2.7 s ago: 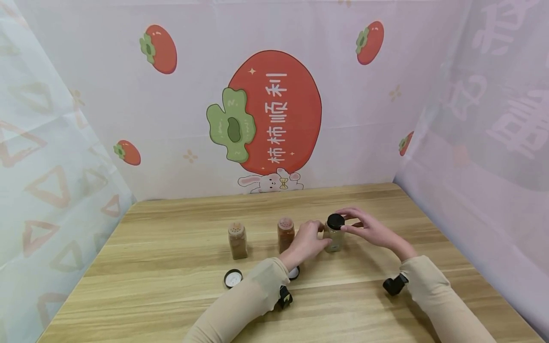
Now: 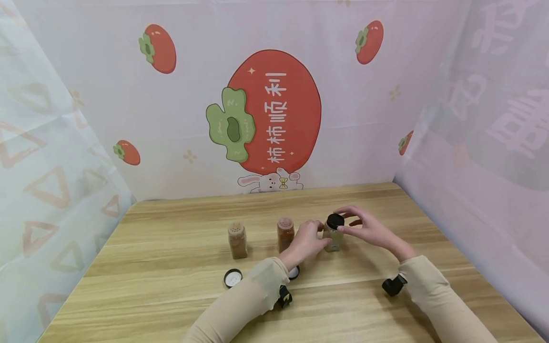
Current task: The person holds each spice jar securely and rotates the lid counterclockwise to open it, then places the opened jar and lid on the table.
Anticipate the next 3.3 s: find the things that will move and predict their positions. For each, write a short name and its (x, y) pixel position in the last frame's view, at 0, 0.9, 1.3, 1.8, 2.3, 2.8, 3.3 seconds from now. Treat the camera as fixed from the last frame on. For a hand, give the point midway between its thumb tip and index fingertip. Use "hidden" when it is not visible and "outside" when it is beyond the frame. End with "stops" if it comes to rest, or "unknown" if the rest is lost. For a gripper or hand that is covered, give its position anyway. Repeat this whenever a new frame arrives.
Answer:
black spice jar lid: (335, 220) (336, 221) (335, 220) (336, 220) (337, 217) (340, 212) (344, 211)
right hand: (338, 221) (338, 223) (338, 222) (338, 222) (338, 218) (343, 213) (346, 212)

